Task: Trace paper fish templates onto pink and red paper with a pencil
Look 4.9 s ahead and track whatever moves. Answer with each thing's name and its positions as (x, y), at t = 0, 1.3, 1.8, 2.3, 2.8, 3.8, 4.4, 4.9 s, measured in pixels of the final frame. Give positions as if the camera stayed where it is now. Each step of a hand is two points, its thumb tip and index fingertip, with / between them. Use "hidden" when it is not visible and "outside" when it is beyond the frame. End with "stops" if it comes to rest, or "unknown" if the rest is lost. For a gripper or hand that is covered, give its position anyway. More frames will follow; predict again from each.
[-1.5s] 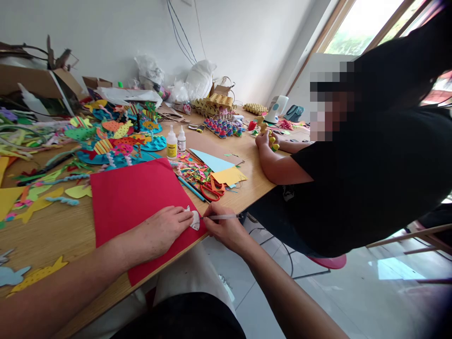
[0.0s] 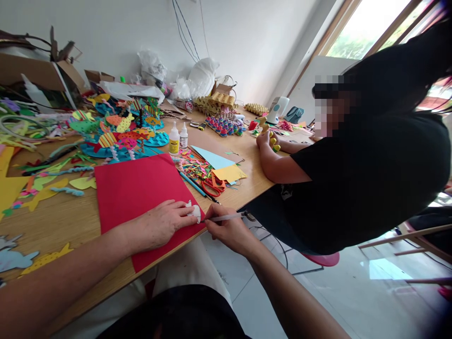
clear pen with black ends: (224, 218) (224, 215) (222, 215) (216, 210) (211, 206) (209, 207) (218, 211) (211, 208)
left hand: (180, 224)/(199, 221) (180, 222)/(200, 220) (176, 219)/(194, 217) (180, 215)/(194, 219) (176, 212)/(189, 216) stops
right hand: (207, 224)/(206, 225) (209, 223)/(208, 224) (206, 224)/(204, 224) (201, 220)/(198, 219) (196, 216)/(194, 216) (191, 213)/(192, 214) (200, 220)/(200, 220) (195, 216)/(193, 216)

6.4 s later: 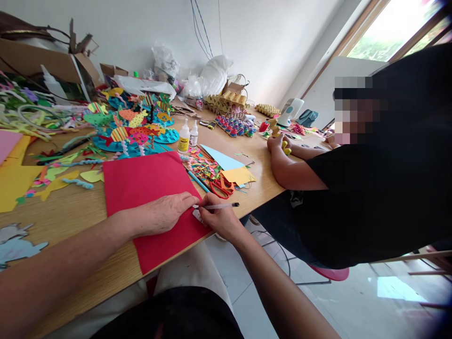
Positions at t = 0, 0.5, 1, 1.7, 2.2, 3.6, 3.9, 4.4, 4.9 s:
clear pen with black ends: (218, 206) (220, 204) (218, 204) (230, 206) (243, 238) (239, 243) (241, 249) (235, 244) (232, 242)
white paper fish template: (198, 215) (198, 215) (198, 215) (198, 215) (206, 213) (158, 192) (89, 205) outside outside
left hand: (181, 208)/(196, 205) (179, 209)/(197, 205) (180, 210)/(197, 206) (180, 209)/(196, 208) (192, 209)/(205, 206) (147, 180)/(147, 185) (88, 188)/(97, 195) (6, 233)/(25, 234) (25, 235)/(39, 231)
right hand: (201, 211)/(201, 209) (202, 210)/(202, 209) (201, 210)/(202, 209) (208, 204)/(210, 206) (218, 214)/(211, 216) (221, 221)/(217, 215) (224, 223)/(219, 219) (217, 226)/(212, 222) (217, 223)/(213, 219)

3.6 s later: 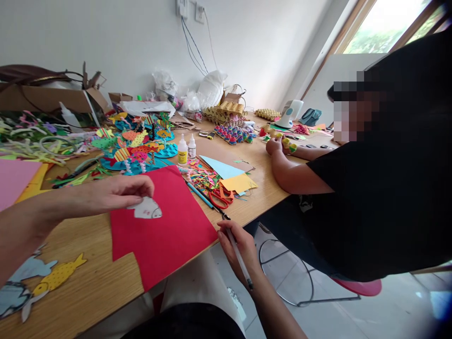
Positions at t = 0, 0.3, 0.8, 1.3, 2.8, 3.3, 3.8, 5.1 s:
clear pen with black ends: (238, 255) (240, 261) (234, 256) (231, 255) (230, 252) (226, 248) (226, 207) (249, 208)
white paper fish template: (147, 209) (92, 224) (17, 268) outside stops
large red paper sheet: (162, 220) (162, 220) (162, 220) (162, 220) (159, 235) (119, 253) hidden (176, 238)
left hand: (143, 197)/(144, 201) (90, 207)/(99, 213) (21, 254)/(37, 254) (36, 255)/(50, 250) (98, 249)/(116, 222) (74, 235)/(91, 225) unknown
right hand: (219, 233)/(216, 227) (222, 234)/(217, 231) (215, 237)/(211, 233) (215, 235)/(212, 230) (214, 236)/(209, 227) (210, 232)/(205, 225) (209, 196)/(208, 188) (230, 194)/(235, 183)

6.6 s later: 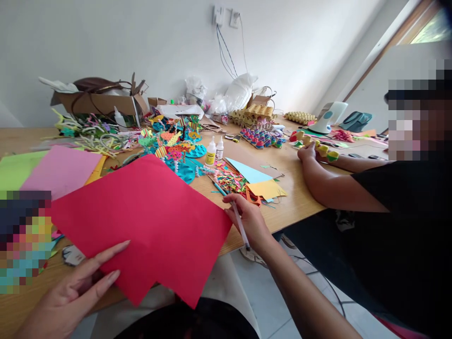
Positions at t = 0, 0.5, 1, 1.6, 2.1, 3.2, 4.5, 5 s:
clear pen with black ends: (239, 221) (219, 200) (215, 192) (254, 240) (240, 231) (238, 237) stops
large red paper sheet: (147, 223) (152, 234) stops
left hand: (118, 266)/(127, 244) (131, 280)/(145, 261) (175, 300)/(194, 293) (192, 262)/(208, 244) (205, 251)/(213, 235) (206, 240)/(214, 234) stops
right hand: (229, 209)/(223, 203) (215, 190)/(207, 188) (209, 182)/(206, 179) (231, 224)/(227, 225) (223, 222)/(220, 222) stops

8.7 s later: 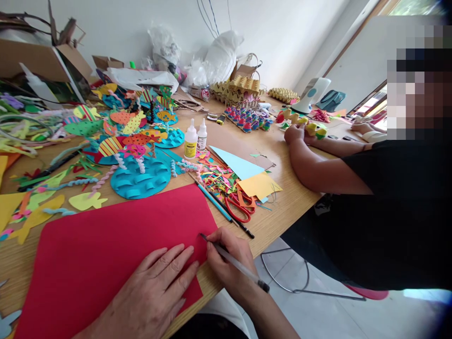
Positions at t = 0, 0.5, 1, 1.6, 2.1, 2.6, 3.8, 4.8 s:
clear pen with black ends: (234, 262) (235, 263) (236, 262) (253, 263) (250, 288) (247, 286) (249, 285) (251, 282)
left hand: (187, 289)/(200, 268) (188, 289)/(199, 270) (189, 289)/(199, 270) (185, 285)/(200, 267) (177, 283)/(200, 270) (176, 283)/(200, 269) (178, 285)/(200, 270) (181, 286)/(200, 269)
right hand: (211, 245)/(207, 246) (212, 244)/(207, 246) (212, 244)/(208, 249) (222, 246)/(221, 251) (219, 269)/(214, 272) stops

